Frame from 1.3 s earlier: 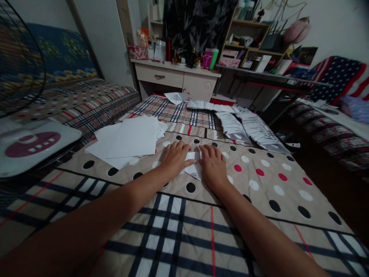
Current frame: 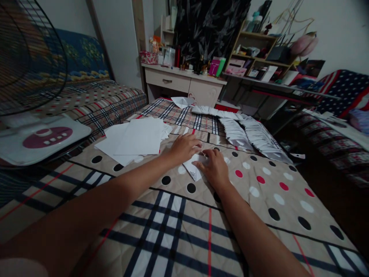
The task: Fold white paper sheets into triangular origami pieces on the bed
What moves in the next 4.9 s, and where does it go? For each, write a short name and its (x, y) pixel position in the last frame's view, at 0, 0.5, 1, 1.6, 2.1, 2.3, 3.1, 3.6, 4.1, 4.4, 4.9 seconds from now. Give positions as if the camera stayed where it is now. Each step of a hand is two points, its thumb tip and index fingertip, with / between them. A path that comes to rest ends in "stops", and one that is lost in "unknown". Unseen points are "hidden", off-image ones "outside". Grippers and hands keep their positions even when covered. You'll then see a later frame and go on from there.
folded white paper with black print: (194, 164) (194, 164) (194, 164) (195, 165) (195, 168) (196, 167) (196, 164) (195, 157) (195, 154) (195, 152) (191, 148)
left hand: (200, 149)/(200, 148) (188, 160)/(192, 152) (187, 164)/(192, 153) (190, 165)/(191, 157) (189, 162)/(191, 164) (193, 168)/(191, 167) (191, 165)/(188, 147) (195, 149)/(188, 144) (186, 139)/(187, 145) (188, 141)/(186, 144) (200, 155)/(194, 147)
right hand: (197, 160)/(202, 153) (205, 164)/(204, 155) (203, 164)/(205, 152) (204, 164)/(202, 158) (207, 167)/(201, 167) (203, 167)/(203, 168) (204, 168)/(208, 162) (201, 160)/(209, 158) (204, 160)/(206, 156) (205, 158)/(208, 155) (200, 157)/(206, 159)

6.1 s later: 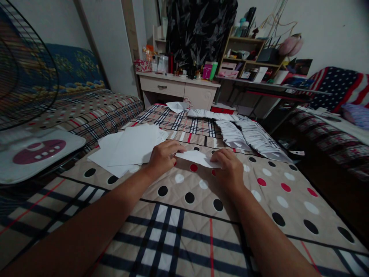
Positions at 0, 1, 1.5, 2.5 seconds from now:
left hand: (175, 154)/(186, 152) (189, 167)/(192, 168) (189, 160)/(186, 163) (187, 161)/(182, 161)
right hand: (219, 165)/(212, 163) (206, 168)/(205, 171) (207, 165)/(208, 165) (208, 168)/(214, 173)

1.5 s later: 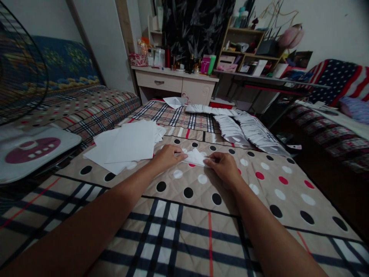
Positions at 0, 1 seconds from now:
right hand: (206, 160)/(207, 160) (207, 163)/(213, 168)

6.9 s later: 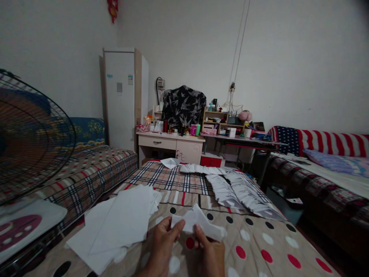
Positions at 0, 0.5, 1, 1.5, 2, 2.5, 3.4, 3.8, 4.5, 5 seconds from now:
folded white paper with black print: (196, 222) (186, 219) (190, 232) (189, 225) (189, 228) (185, 229) (188, 225) (187, 231) (190, 239) (190, 248)
left hand: (185, 219)/(180, 226) (174, 213)/(171, 221) (173, 229)/(176, 223) (174, 213)/(171, 204) (192, 232)/(188, 234) (172, 212)/(170, 217) (175, 212)/(173, 207) (184, 222)/(180, 227) (188, 230)/(184, 234) (189, 228)/(185, 239)
right hand: (195, 223)/(197, 243) (199, 225)/(204, 233) (206, 240)/(208, 233) (199, 240)/(202, 229) (186, 247)/(185, 244) (191, 243)/(193, 247) (203, 232)/(201, 230) (200, 232)/(199, 230) (198, 237)/(196, 243) (195, 240)/(197, 253)

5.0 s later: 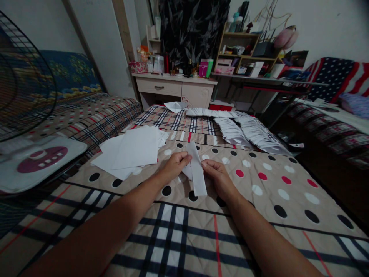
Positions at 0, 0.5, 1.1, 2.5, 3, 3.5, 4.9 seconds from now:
folded white paper with black print: (196, 168) (191, 170) (192, 172) hidden hidden (197, 176) (197, 161)
right hand: (201, 163)/(202, 172) (199, 164)/(199, 175) (196, 171)/(194, 172) unknown

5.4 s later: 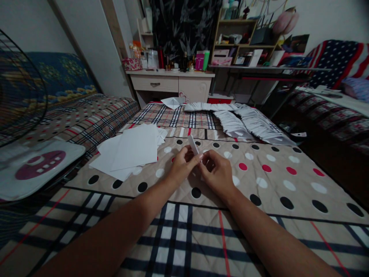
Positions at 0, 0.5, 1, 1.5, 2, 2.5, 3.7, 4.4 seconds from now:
folded white paper with black print: (196, 154) (197, 158) (201, 156) (203, 157) (206, 162) (201, 152) (199, 164) (203, 166)
left hand: (203, 154)/(198, 147) (201, 153)/(200, 147) (203, 157)/(199, 145) (195, 160)/(202, 159) (194, 164)/(198, 166) (197, 158)/(198, 160) (206, 161)/(201, 148) (199, 155)/(198, 158)
right hand: (198, 161)/(203, 164) (199, 159)/(199, 161) (202, 160)/(202, 153) (206, 160)/(205, 151) (209, 159)/(208, 151) (207, 153)/(207, 150) (206, 153)/(206, 160) (205, 154)/(208, 164)

